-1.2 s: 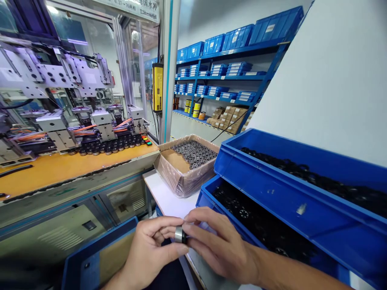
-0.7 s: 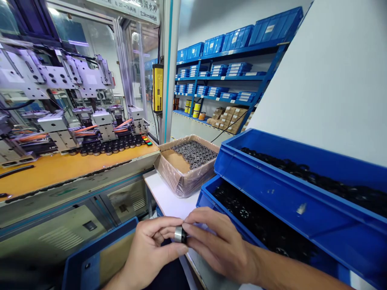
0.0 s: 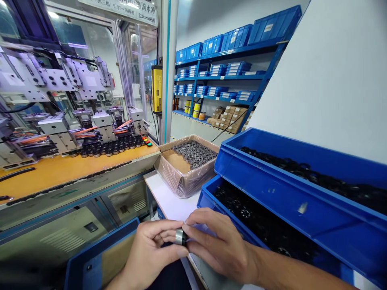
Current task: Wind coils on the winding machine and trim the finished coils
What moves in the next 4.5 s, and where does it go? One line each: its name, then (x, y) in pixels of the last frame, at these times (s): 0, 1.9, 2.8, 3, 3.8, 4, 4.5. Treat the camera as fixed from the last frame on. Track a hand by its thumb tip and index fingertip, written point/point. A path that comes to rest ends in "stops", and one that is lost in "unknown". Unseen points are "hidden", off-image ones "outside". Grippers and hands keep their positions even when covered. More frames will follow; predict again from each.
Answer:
silver stator core: (180, 237) (158, 223) (170, 240) (173, 239) (174, 247) (171, 254) outside
black plastic end cap: hidden hidden (175, 239) (178, 239) (179, 249) (178, 256) outside
left hand: (191, 257)/(185, 226) (168, 234)/(164, 216) (183, 257)/(177, 229) (182, 257)/(178, 226) (179, 266)/(177, 232) (179, 278)/(176, 240) outside
right hand: (189, 240)/(185, 232) (271, 153)/(272, 152) (186, 241)/(177, 233) (186, 243)/(178, 235) (193, 261)/(180, 249) (191, 266)/(178, 257) outside

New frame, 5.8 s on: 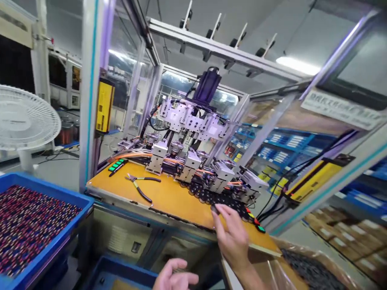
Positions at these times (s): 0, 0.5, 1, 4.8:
silver stator core: (215, 209) (188, 185) hidden hidden
black-handled wire cutters: (139, 184) (139, 184) (139, 184) (168, 126)
right hand: (211, 221)/(207, 212) (186, 198)/(187, 188) (141, 203)/(148, 176) (160, 126)/(162, 129)

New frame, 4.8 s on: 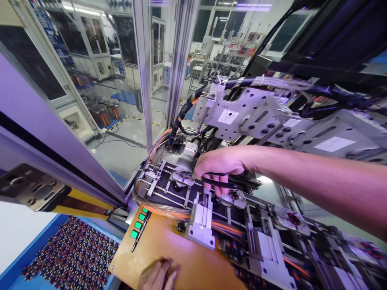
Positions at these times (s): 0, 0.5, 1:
black-handled wire cutters: (215, 179) (238, 184) (278, 193)

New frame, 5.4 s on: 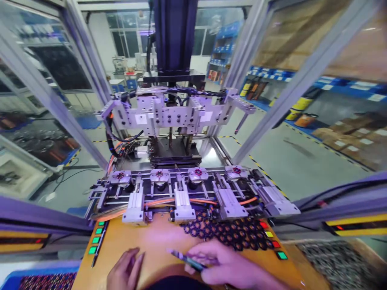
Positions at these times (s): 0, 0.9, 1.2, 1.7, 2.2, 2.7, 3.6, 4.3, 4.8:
black-handled wire cutters: (192, 262) (168, 245) stops
copper-wound stator: (121, 175) (121, 175) (121, 175) (123, 176) (111, 193) (121, 268) (130, 247) stops
copper-wound stator: (160, 174) (160, 174) (160, 174) (157, 174) (160, 175) (159, 173) (137, 251) stops
copper-wound stator: (197, 173) (197, 173) (197, 173) (197, 173) (197, 173) (197, 173) (197, 173) (198, 172) (206, 167)
copper-wound stator: (236, 171) (236, 171) (236, 171) (236, 171) (236, 171) (236, 171) (236, 171) (236, 169) (194, 210)
left hand: (144, 259)/(144, 253) (156, 270)/(159, 257) (114, 199)/(113, 196) (122, 185)/(124, 178) (104, 204)/(108, 206) (120, 269)/(123, 273) (122, 266)/(120, 258) (201, 179)/(201, 172) (206, 177)/(204, 173)
right hand: (204, 283)/(187, 265) (188, 256)/(193, 270) (165, 185)/(161, 182) (157, 184)/(156, 180) (162, 178)/(157, 177) (156, 181)/(155, 178) (160, 259)/(151, 254) (236, 171)/(236, 166) unknown

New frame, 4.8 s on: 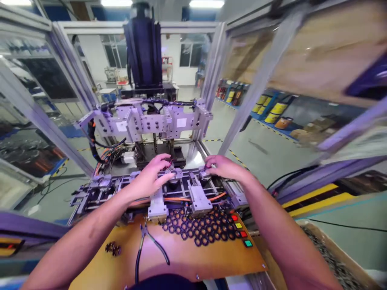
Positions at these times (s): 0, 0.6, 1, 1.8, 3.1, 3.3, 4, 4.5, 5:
copper-wound stator: (171, 167) (106, 262) (106, 259) (107, 255) stops
copper-wound stator: (168, 209) (117, 263) (115, 261) (113, 256) stops
unwound black-capped stator: hidden hidden hidden (132, 275) (104, 179) stops
left hand: (170, 175)/(171, 172) (103, 273)/(106, 267) (122, 252)/(122, 238) (132, 288)/(142, 257) (120, 255)/(118, 242) (120, 255)/(118, 242) (92, 232)/(87, 215) (111, 192)/(107, 179) (101, 244)/(104, 227)

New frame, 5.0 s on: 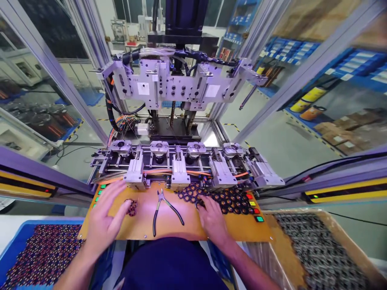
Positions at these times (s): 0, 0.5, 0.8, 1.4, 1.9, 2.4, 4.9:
unwound black-capped stator: (200, 204) (165, 215) (162, 176) (159, 143) stops
left hand: (128, 201)/(130, 186) (168, 223)/(173, 211) (141, 212)/(142, 202) (124, 210)/(118, 201) (125, 209)/(120, 199) (123, 211)/(117, 203) unknown
right hand: (201, 207)/(194, 207) (169, 222)/(163, 223) (165, 177)/(162, 182) (155, 148)/(157, 147) (157, 147)/(157, 146) (177, 162)/(164, 157) (200, 145)/(195, 146)

